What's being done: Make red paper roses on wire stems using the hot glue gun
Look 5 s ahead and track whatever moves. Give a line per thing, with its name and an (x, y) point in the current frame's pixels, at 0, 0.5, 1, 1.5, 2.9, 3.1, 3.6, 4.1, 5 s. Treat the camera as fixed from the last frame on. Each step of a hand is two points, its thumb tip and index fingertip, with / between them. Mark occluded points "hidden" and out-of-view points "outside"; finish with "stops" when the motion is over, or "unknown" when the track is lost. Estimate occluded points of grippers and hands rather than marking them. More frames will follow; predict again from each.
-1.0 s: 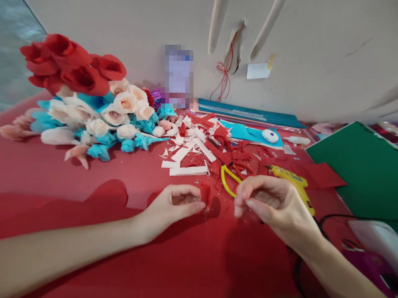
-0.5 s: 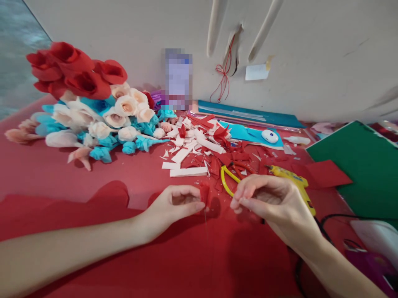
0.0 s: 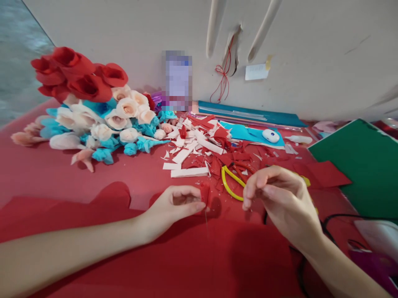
red paper rosebud on wire stem: (205, 195) (205, 195) (205, 195) (205, 188) (344, 169) (346, 172) (349, 171) (322, 153) (250, 160)
left hand: (207, 204)/(205, 205) (206, 203)/(206, 203) (206, 204)/(206, 204) (208, 202)/(208, 200) (242, 195)/(246, 194) (240, 194)/(243, 198) (223, 165)/(220, 181) (235, 177)/(233, 190) (230, 168)/(241, 161)
right hand: (259, 187)/(261, 190) (273, 186)/(284, 201) (260, 181)/(265, 199) (226, 193)/(217, 183) (241, 191)/(249, 218) (238, 195)/(235, 213) (240, 191)/(233, 203) (239, 185)/(234, 201) (229, 191)/(222, 221)

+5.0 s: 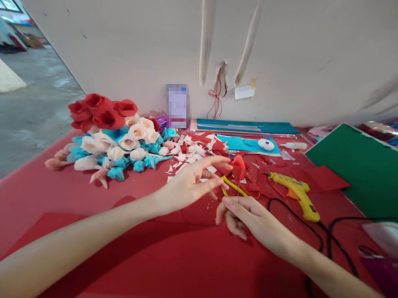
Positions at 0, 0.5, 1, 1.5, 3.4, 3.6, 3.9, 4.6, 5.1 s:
red paper rosebud on wire stem: (239, 169) (228, 181) (218, 167) (223, 171) hidden hidden (193, 278) (306, 150) (321, 153)
left hand: (222, 177)/(231, 170) (227, 192)/(232, 192) (219, 175)/(220, 173) (223, 181)/(224, 181) outside/(284, 286) (339, 275)/(289, 262) (267, 183)/(247, 190) (242, 177)/(246, 183) (283, 172)/(298, 175)
right hand: (223, 197)/(219, 225) (217, 216)/(211, 225) unknown

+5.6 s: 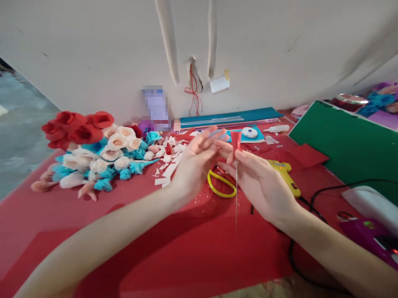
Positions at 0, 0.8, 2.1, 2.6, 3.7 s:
red paper rosebud on wire stem: (236, 144) (207, 201) (211, 199) (209, 203) (201, 201)
left hand: (216, 144)/(219, 130) (214, 214)/(218, 197) (217, 205)/(218, 199) (219, 209)/(220, 201) (207, 205)/(210, 203)
right hand: (238, 150)/(232, 163) (223, 208)/(243, 213) (226, 209)/(247, 210) (230, 208)/(250, 211) (256, 169)/(266, 174)

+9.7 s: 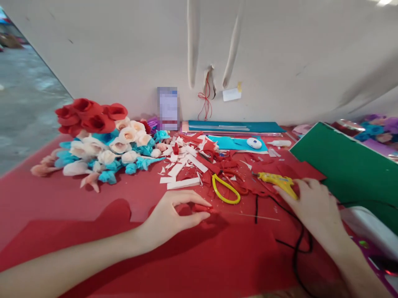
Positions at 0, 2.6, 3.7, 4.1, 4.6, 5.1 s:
red paper rosebud on wire stem: (204, 209) (214, 214) (213, 206) (208, 194) stops
yellow hot glue gun: (282, 183) (273, 181) stops
left hand: (208, 213)/(210, 208) (222, 221)/(225, 214) (220, 213)/(222, 206) (215, 200)/(216, 193) (215, 203)/(217, 196) (216, 202)/(217, 198)

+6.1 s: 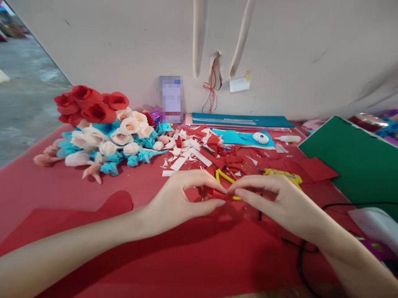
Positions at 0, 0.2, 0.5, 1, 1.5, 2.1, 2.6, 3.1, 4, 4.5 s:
red paper rosebud on wire stem: (218, 195) (219, 196) (223, 187) (227, 182) (231, 188) (230, 190) stops
left hand: (222, 200)/(227, 195) (224, 205)/(228, 196) (226, 202)/(225, 198) (225, 201)/(228, 194) (227, 206)/(223, 199) (230, 209)/(220, 205) (230, 208)/(219, 206) (231, 215)/(221, 208) (232, 211)/(221, 208) (231, 211)/(222, 206)
right hand: (237, 191)/(228, 196) (233, 202)/(227, 204) (231, 199)/(227, 207) (228, 196)/(226, 202) (230, 199)/(233, 203) (229, 201)/(231, 206) (227, 201)/(229, 208) (243, 208)/(245, 204) (251, 196)/(249, 201) (249, 204)/(242, 194)

